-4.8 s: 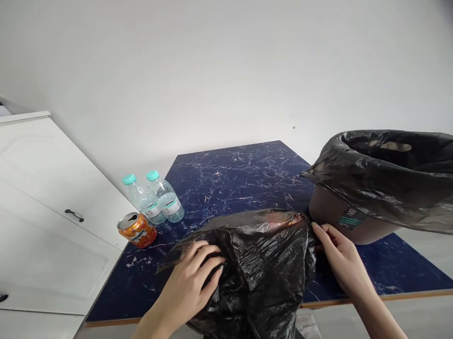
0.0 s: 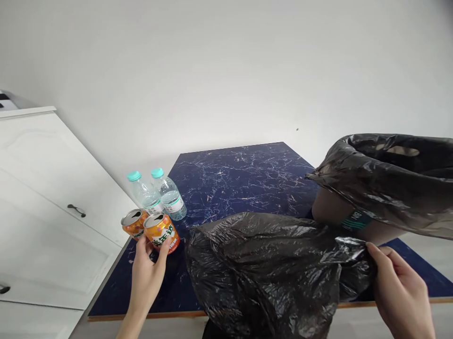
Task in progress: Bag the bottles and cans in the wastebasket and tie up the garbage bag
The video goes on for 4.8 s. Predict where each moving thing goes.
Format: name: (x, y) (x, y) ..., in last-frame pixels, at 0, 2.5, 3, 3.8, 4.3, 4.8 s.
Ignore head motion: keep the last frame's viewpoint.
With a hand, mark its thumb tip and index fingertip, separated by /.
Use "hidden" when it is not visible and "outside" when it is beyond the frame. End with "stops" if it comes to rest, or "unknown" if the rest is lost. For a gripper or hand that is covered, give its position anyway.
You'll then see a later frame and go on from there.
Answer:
loose black plastic bag: (273, 271) (257, 257) (243, 270) (243, 272) (239, 272) (239, 271)
orange soda can: (162, 234) (161, 221) stops
right hand: (367, 247)/(370, 267) (347, 275)/(353, 252) (327, 281)/(321, 264) (270, 273)/(257, 245) (274, 280)/(271, 243) (279, 335)/(263, 262)

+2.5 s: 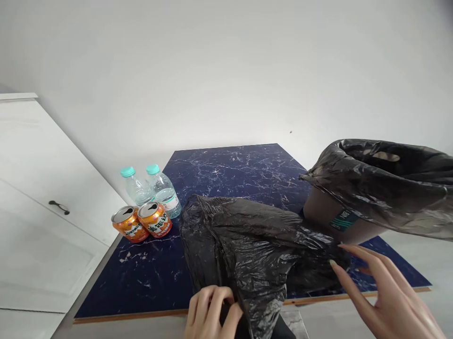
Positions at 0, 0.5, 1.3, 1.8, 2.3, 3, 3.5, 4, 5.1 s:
loose black plastic bag: (251, 254) (237, 267) (238, 269) (234, 269) (234, 269) (239, 274) (245, 274) (242, 269) (241, 260)
right hand: (335, 269)/(340, 248) (316, 275)/(311, 260) (264, 270)/(252, 242) (268, 276)/(265, 241) (271, 329)/(257, 259) (307, 299)/(276, 264) (307, 299)/(282, 268) (309, 294)/(290, 274) (282, 252)/(275, 232)

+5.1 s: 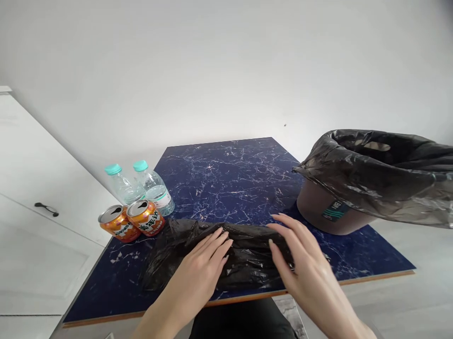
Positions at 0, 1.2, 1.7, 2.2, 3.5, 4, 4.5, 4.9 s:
loose black plastic bag: (234, 256) (226, 246) (237, 253) (222, 273) (254, 232) (247, 231) (248, 226) (245, 226)
left hand: (225, 258)/(237, 241) (204, 281)/(211, 249) unknown
right hand: (274, 246)/(268, 227) (251, 235)/(247, 216) (219, 315)/(204, 270) (242, 271)/(222, 264) (228, 241)/(232, 216) (233, 228)/(231, 209) (238, 228)/(232, 210) (215, 289)/(219, 246)

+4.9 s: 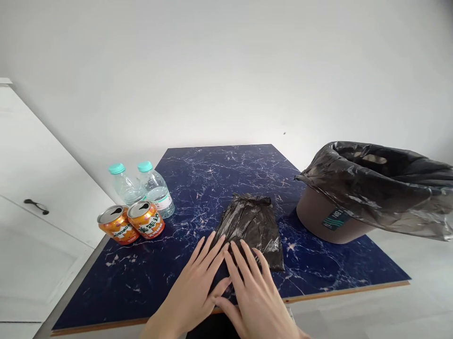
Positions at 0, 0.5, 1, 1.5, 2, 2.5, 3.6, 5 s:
loose black plastic bag: (250, 231) (246, 201) (257, 187) (275, 173) stops
left hand: (227, 278)/(232, 244) (214, 262)/(205, 230) (215, 263)/(207, 232) (213, 262)/(207, 231) (214, 263)/(211, 234) (204, 266)/(210, 236) unknown
right hand: (216, 295)/(222, 251) (237, 237)/(233, 217) (236, 212)/(246, 200) (260, 192)/(267, 185) (262, 199)/(271, 188) (257, 239)/(260, 217) unknown

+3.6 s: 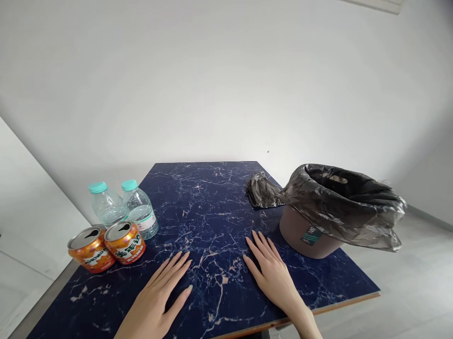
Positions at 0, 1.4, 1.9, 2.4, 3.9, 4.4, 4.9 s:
wastebasket with black liner: (331, 209) (331, 209) (331, 209) (330, 209) (251, 226) (243, 230) (243, 230)

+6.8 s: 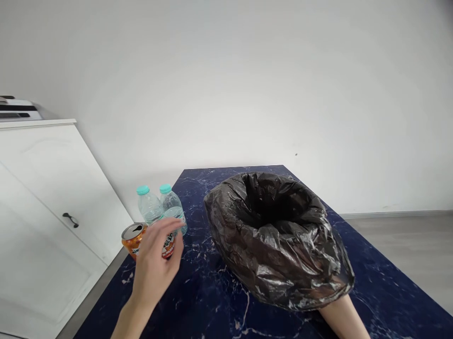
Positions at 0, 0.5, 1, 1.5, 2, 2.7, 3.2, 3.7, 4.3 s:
wastebasket with black liner: (275, 239) (270, 237) (265, 236) (262, 238) (255, 235) (259, 238) (258, 238) stops
water bottle with teal cap: (173, 208) (176, 214) (185, 158) (279, 171) (266, 184) (272, 170) (254, 196) (265, 204) (265, 204)
left hand: (181, 235)/(186, 227) (175, 189)/(174, 182) (186, 153)/(174, 126) (317, 127)/(312, 113) (287, 143)/(282, 137) (277, 127)/(273, 118) (276, 163)/(274, 159) (268, 176)/(266, 170) (185, 166)/(182, 162)
right hand: (298, 265)/(288, 249) (301, 275)/(292, 259) (299, 276)/(290, 264) (295, 271)/(287, 259) (295, 269)/(288, 260) (296, 270)/(289, 259) (295, 271)/(288, 265) (297, 269)/(287, 265) (299, 271)/(290, 264)

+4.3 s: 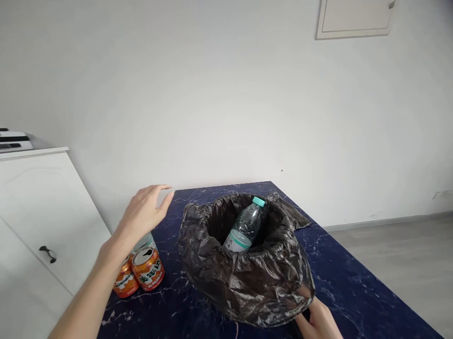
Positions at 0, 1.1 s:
water bottle with teal cap: (144, 241) (225, 171)
left hand: (174, 194)/(172, 189) (224, 156)/(209, 107)

